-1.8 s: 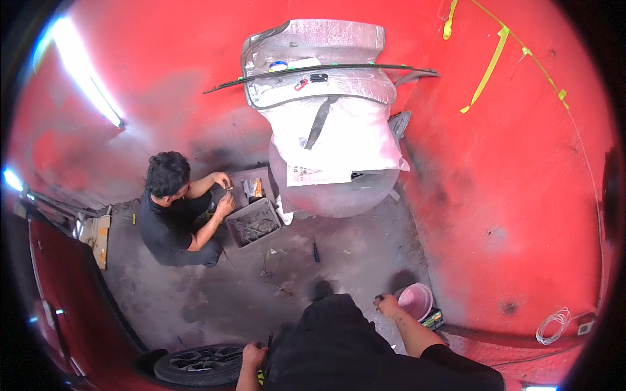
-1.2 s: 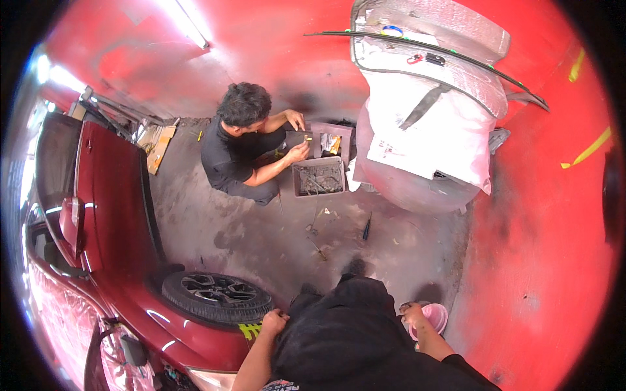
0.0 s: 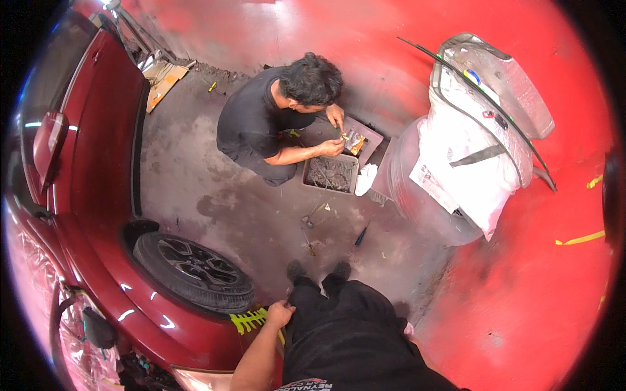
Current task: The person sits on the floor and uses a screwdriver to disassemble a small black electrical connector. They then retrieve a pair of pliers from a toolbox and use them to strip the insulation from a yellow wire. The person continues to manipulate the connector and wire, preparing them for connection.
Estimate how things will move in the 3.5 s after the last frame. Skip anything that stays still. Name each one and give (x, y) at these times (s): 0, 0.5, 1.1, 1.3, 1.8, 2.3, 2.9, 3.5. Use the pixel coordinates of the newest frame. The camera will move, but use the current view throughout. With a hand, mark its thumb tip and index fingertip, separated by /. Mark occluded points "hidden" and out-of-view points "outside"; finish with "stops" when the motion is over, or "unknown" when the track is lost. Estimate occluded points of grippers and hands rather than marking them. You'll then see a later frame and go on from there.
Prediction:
left hand: (294, 308)/(287, 306) (292, 314)/(291, 313) (395, 343)/(393, 341) (398, 332)/(398, 330) (378, 378)/(378, 376) (369, 382)/(372, 378) outside outside
right hand: (400, 323)/(401, 323) (394, 262)/(394, 256) (346, 287)/(340, 277) (349, 315)/(343, 306) (322, 348)/(321, 343) outside outside outside

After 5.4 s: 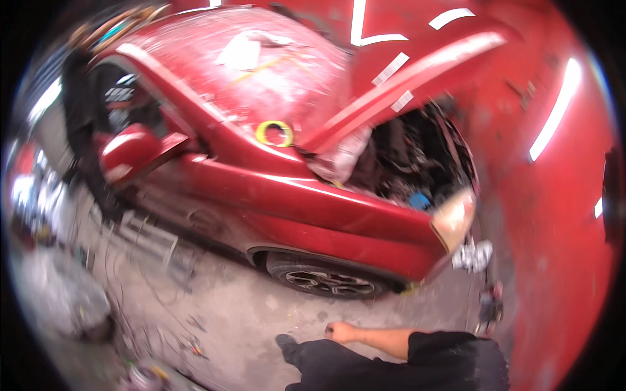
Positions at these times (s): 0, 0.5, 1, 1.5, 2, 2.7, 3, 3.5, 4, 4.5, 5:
teal plastic tool case: hidden hidden (88, 262) (88, 262) (88, 262) (88, 262) (88, 262) (89, 261) (94, 240) stops
left hand: outside (239, 371)/(234, 368) (315, 368)/(310, 365) (225, 387)/(224, 389) (109, 320)/(109, 321) (76, 263)/(77, 266) (70, 246)/(71, 248) (88, 260)/(89, 262) (96, 260)/(96, 261) stops
right hand: (328, 333)/(330, 329) (375, 360)/(376, 358) (418, 326)/(418, 328) (252, 306)/(257, 306) (194, 273)/(197, 273) (78, 226)/(82, 227) (82, 249)/(84, 250) (92, 255)/(94, 255) (98, 236)/(100, 238) (92, 250)/(94, 250) (90, 255)/(91, 256)

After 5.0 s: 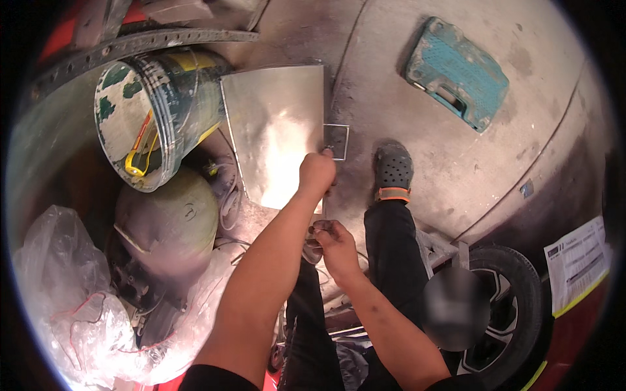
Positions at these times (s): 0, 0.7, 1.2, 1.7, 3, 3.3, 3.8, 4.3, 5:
metal toolbox with hinged lid: (277, 135) (257, 143) (245, 151) (243, 149) (238, 152) (226, 162) (224, 161) (237, 153) (273, 132)
pliers with yellow-green and black handles: hidden (300, 110) (300, 110) (300, 110) (300, 110) (300, 110) (300, 110) (299, 131) (280, 199)
left hand: (332, 152)/(328, 164) (212, 206)/(216, 215) (205, 202)/(211, 210) (207, 205)/(212, 214) (204, 203)/(210, 214) (206, 203)/(212, 214) (204, 203)/(210, 213) (239, 201)/(237, 213) (243, 200)/(245, 212)
right hand: (317, 230)/(314, 228) (335, 210)/(335, 206) (310, 73)/(318, 77) (289, 158)/(296, 151) (305, 196)/(299, 183) (301, 191)/(293, 184) (293, 154)/(300, 140) (294, 151)/(304, 138) (313, 216)/(305, 190)

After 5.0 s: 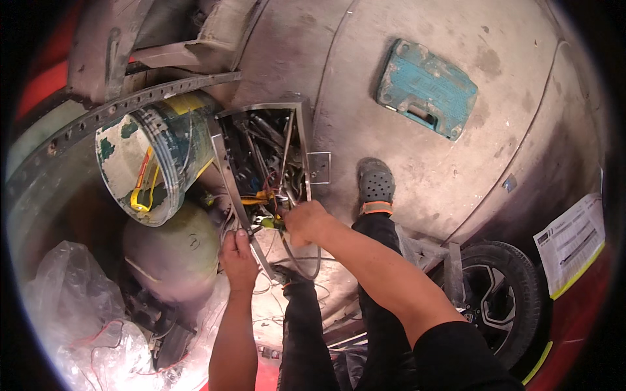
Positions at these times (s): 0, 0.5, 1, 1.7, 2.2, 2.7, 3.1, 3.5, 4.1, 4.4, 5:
teal plastic tool case: (427, 89) (427, 89) (425, 88) (403, 180) (264, 174) (235, 276) hidden hidden hidden hidden hidden
metal toolbox with hinged lid: (262, 171) (229, 183) (315, 142) (257, 213) (279, 216) (300, 218) hidden hidden hidden hidden hidden
pliers with yellow-green and black handles: (274, 224) (377, 198) (404, 124) (408, 217) (263, 250) outside hidden hidden hidden hidden hidden
left hand: (242, 228)/(244, 238) (271, 217)/(270, 227) (312, 187)/(304, 196) (317, 182)/(312, 189) (251, 274)/(248, 268) (242, 345)/(237, 337) unknown
right hand: (305, 235)/(295, 213) (376, 208)/(376, 200) (413, 142)/(411, 127) (404, 216)/(402, 204) (296, 227)/(294, 210) (342, 337)/(336, 321) unknown

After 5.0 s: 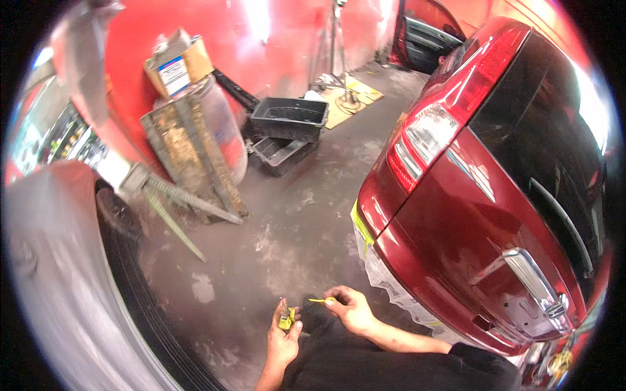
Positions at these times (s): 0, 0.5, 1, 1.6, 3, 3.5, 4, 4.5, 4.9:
pliers with yellow-green and black handles: (286, 318) (287, 149) (339, 84) (368, 54) (381, 37) (407, 39) (432, 43) (447, 45) (444, 47)
short yellow wire: (319, 300) (294, 129) (347, 75) (374, 47) (388, 34) (414, 37) (438, 40) (452, 43) (448, 46)
left hand: (301, 322)/(287, 303) (291, 153)/(290, 143) (342, 84)/(341, 84) (371, 53)/(369, 55) (383, 37)/(382, 38) (409, 38)/(408, 40) (433, 42)/(431, 43) (448, 44)/(446, 46) (447, 47)/(445, 47)
right hand: (326, 303)/(325, 298) (298, 130)/(299, 129) (348, 75)/(348, 76) (375, 47)/(375, 49) (390, 34)/(387, 34) (416, 38)/(413, 37) (439, 41)/(437, 40) (451, 42)/(452, 43) (448, 46)/(449, 47)

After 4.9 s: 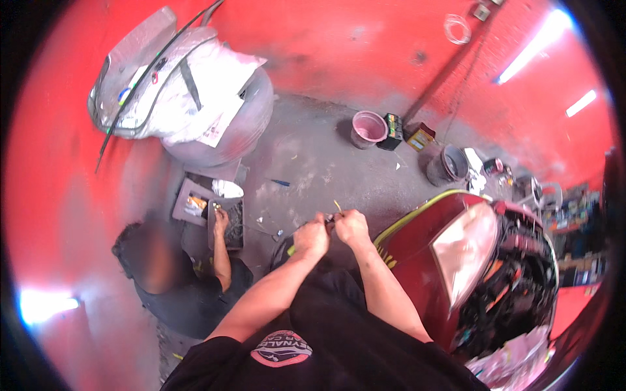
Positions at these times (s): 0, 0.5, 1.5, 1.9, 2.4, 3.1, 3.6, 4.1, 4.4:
pliers with yellow-green and black handles: (311, 238) (299, 148) (302, 197) (308, 220) (334, 220) (323, 213) (325, 215) (317, 219) (316, 219)
short yellow wire: (338, 208) (306, 127) (278, 191) (287, 220) (304, 223) (298, 218) (291, 219) (300, 222) (301, 219)
left hand: (330, 224)/(319, 222) (306, 133)/(302, 138) (289, 190)/(291, 194) (296, 217)/(299, 221) (330, 229)/(336, 231) (317, 209)/(318, 213) (321, 213)/(323, 217) (318, 213)/(314, 225) (314, 213)/(311, 223)
right hand: (338, 214)/(341, 219) (304, 128)/(311, 131) (283, 192)/(285, 186) (292, 220)/(294, 215) (305, 225)/(308, 220) (299, 218)/(301, 219) (288, 221)/(292, 221) (296, 224)/(300, 224) (299, 222)/(302, 221)

